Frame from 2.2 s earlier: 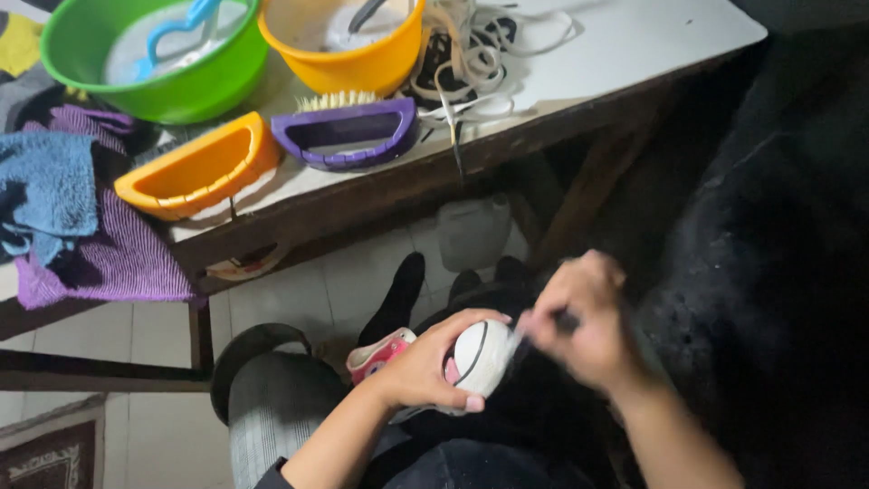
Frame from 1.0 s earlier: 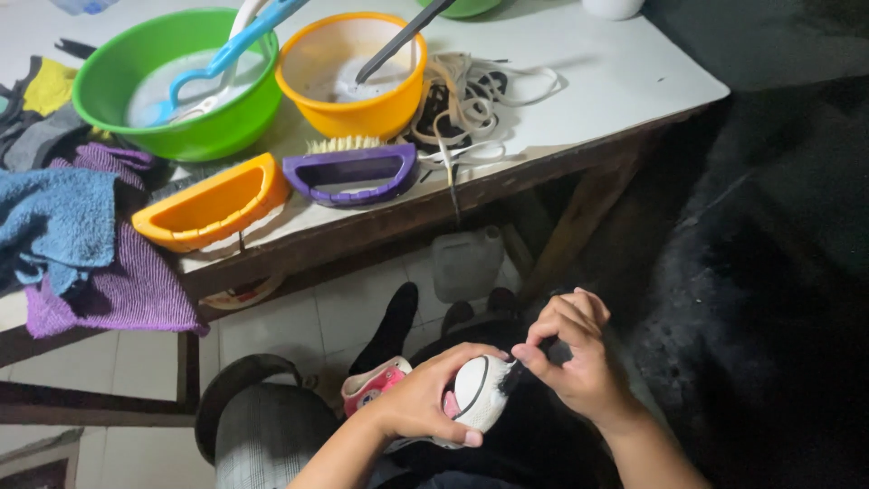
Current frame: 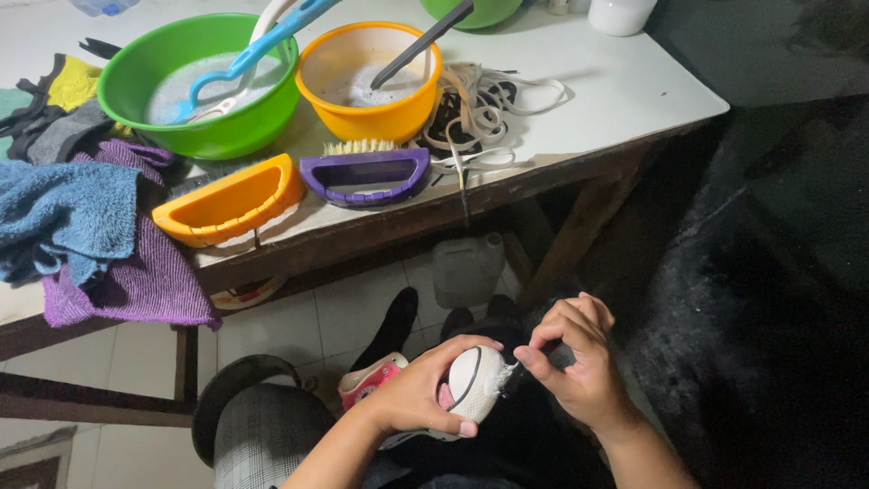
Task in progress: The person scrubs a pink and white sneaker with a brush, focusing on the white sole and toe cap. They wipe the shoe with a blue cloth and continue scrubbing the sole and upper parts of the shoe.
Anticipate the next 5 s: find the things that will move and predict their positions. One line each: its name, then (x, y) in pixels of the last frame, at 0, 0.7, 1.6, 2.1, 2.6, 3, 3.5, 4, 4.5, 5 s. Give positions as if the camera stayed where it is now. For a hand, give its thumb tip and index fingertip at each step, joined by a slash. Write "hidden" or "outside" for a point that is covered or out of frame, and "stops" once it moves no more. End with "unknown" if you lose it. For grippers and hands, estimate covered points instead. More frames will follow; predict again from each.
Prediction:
pink and white sneaker: (445, 390) (453, 400) (462, 408) (456, 402) (454, 401) (453, 406) (449, 407) (450, 401) (449, 399) (439, 422)
small black toothbrush: (551, 353) (544, 381) (544, 372) (536, 375) (536, 373) (548, 361) (546, 380) (551, 352) (559, 341) (548, 365)
left hand: (476, 430)/(497, 348) (484, 440)/(506, 358) (490, 448)/(510, 365) (487, 443)/(507, 362) (485, 446)/(507, 364) (485, 456)/(506, 366) (478, 457)/(503, 362) (482, 451)/(502, 362) (484, 439)/(500, 358) (467, 375)/(492, 359)

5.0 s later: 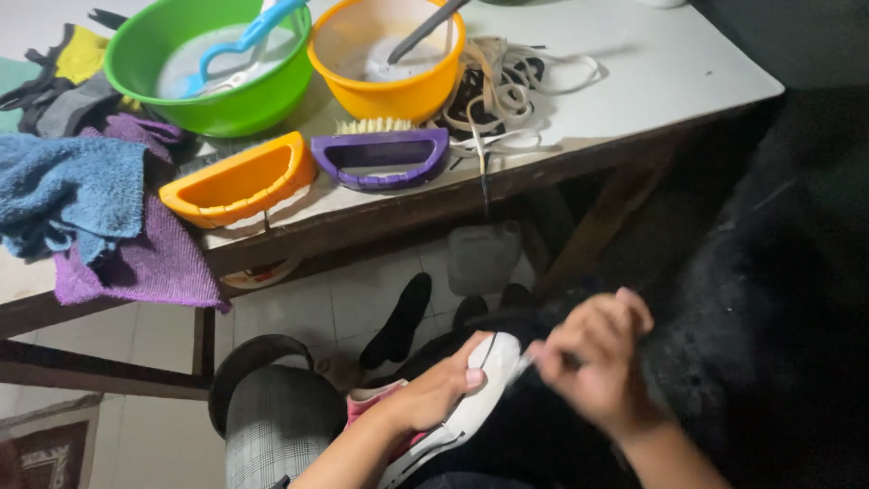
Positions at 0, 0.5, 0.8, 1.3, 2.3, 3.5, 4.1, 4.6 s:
small black toothbrush: (568, 360) (572, 345) (554, 353) (553, 354) (543, 360) (545, 347) (550, 353) (557, 351)
left hand: (482, 367)/(507, 349) (484, 362)/(511, 357) (486, 356)/(510, 359) (488, 359)/(508, 365) (485, 348)/(501, 364) (476, 340)/(493, 357) (472, 339)/(492, 361) (477, 341)/(489, 366)
right hand: (527, 350)/(548, 357) (535, 336)/(551, 345) (514, 360)/(531, 360) (512, 362)/(527, 362) (507, 355)/(521, 356) (507, 339)/(524, 345) (514, 353)/(530, 366) (524, 347)/(536, 360)

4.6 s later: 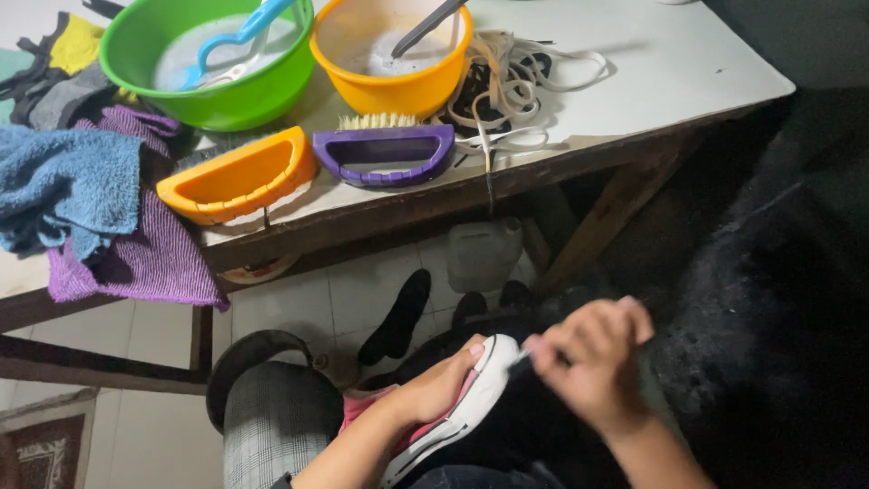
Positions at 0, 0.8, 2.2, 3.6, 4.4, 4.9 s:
small black toothbrush: (561, 355) (558, 347) (560, 358) (532, 405) (536, 366) (536, 366)
left hand: (479, 343)/(490, 368) (483, 345)/(491, 370) (470, 363)/(497, 371) (484, 365)/(495, 395) (488, 365)/(489, 385) (488, 366)/(476, 387)
right hand: (527, 350)/(539, 363) (523, 343)/(538, 355) (523, 356)/(538, 362) (509, 387)/(513, 403) (501, 367)/(514, 379) (498, 372)/(512, 379)

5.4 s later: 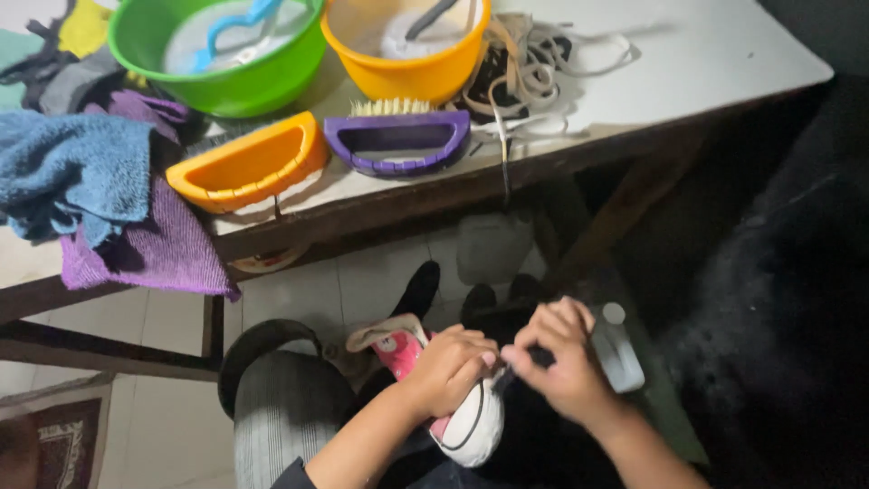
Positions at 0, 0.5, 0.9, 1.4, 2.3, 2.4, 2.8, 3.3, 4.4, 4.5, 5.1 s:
small black toothbrush: (538, 356) (539, 357) (516, 414) (518, 409) (538, 377) (531, 399) (538, 381) (541, 391) (553, 370) (546, 378) (534, 376)
left hand: (493, 360)/(478, 374) (492, 359)/(478, 375) (489, 355)/(481, 374) (489, 356)/(477, 371) (484, 352)/(491, 377) (485, 351)/(491, 377) (483, 349)/(491, 378) (484, 347)/(495, 374) (478, 335)/(495, 362) (479, 336)/(495, 363) (487, 351)/(493, 379)
right hand: (496, 361)/(512, 371) (501, 365)/(511, 369) (492, 391)/(508, 398) (493, 390)/(505, 397) (508, 374)/(514, 387) (503, 378)/(514, 392) (506, 374)/(515, 386) (505, 382)/(517, 384) (517, 361)/(530, 365) (506, 381)/(521, 380) (500, 367)/(513, 376)

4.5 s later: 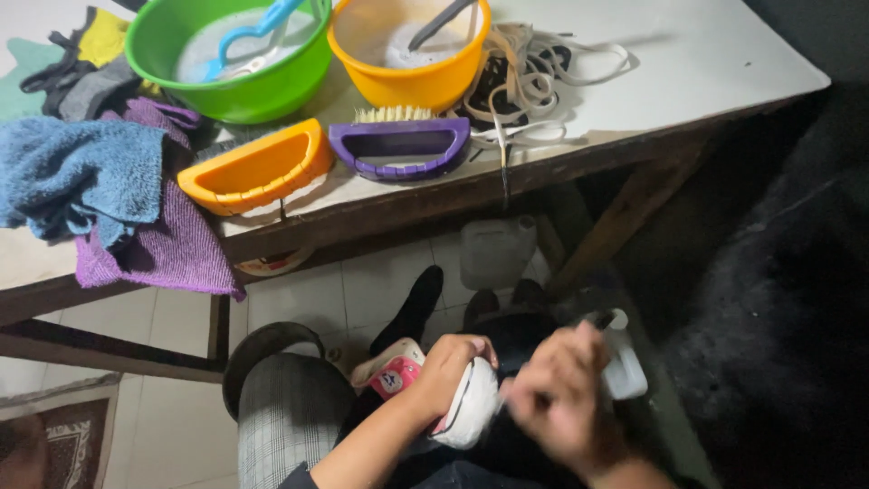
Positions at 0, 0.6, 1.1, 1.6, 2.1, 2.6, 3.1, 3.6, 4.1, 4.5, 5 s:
pink and white sneaker: (445, 395) (443, 401) (432, 393) (429, 397) (427, 394) (425, 395) (425, 395) (422, 392) (419, 393) (421, 395) (426, 402)
small black toothbrush: (543, 386) (532, 384) (532, 379) (540, 369) (537, 372) (535, 377) (529, 375) (512, 393) (514, 378) (543, 364) (547, 375)
left hand: (479, 344)/(494, 372) (486, 359)/(492, 387) (478, 352)/(485, 374) (476, 352)/(473, 381) (474, 344)/(467, 375) (472, 346)/(462, 379) (472, 348)/(467, 381) (464, 340)/(460, 374) (463, 338)/(460, 373) (462, 337)/(457, 372) (473, 343)/(464, 377)
right hand: (504, 388)/(519, 388) (498, 375)/(511, 384) (500, 371)/(515, 374) (507, 365)/(520, 367) (501, 367)/(518, 371) (499, 366)/(515, 369) (496, 365)/(511, 366) (486, 386)/(503, 391) (474, 397)/(482, 397) (504, 362)/(519, 371) (507, 377)/(523, 378)

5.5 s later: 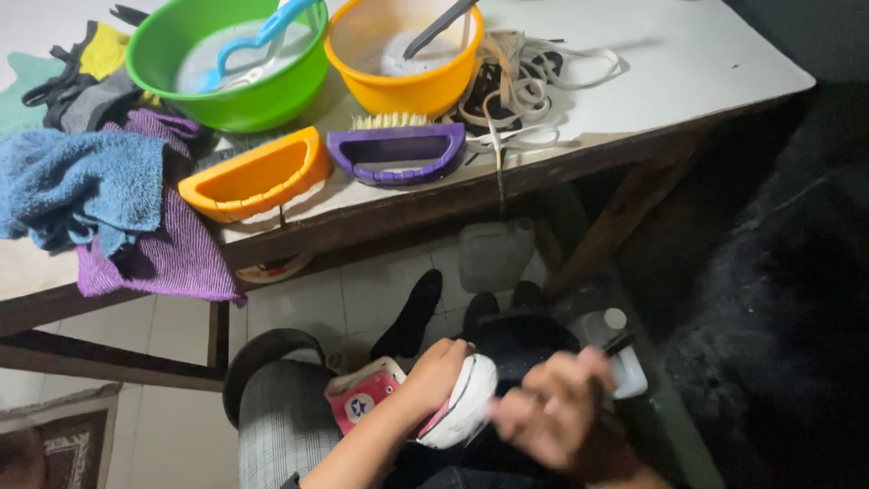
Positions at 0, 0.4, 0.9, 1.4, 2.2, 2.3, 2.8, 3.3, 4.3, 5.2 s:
pink and white sneaker: (429, 402) (433, 404) (437, 408) (441, 399) (439, 396) (441, 399) (447, 390) (449, 389) (450, 391) (420, 376)
small black toothbrush: (550, 387) (558, 385) (566, 369) (543, 349) (534, 354) (527, 383) (536, 374) (538, 368) (548, 363) (521, 312)
left hand: (466, 343)/(461, 374) (481, 362)/(470, 370) (493, 378)/(473, 374) (479, 348)/(487, 378) (480, 351)/(484, 377) (482, 353)/(482, 379) (493, 354)/(484, 380) (494, 353)/(475, 374) (495, 349)/(493, 379) (436, 305)/(461, 339)
right hand: (499, 403)/(514, 399) (501, 406)/(504, 402) (512, 388)/(525, 388) (508, 346)/(520, 360) (500, 354)/(513, 370) (493, 369)/(508, 381) (502, 365)/(516, 379) (505, 360)/(519, 376) (517, 355)/(523, 370) (512, 321)/(509, 312)

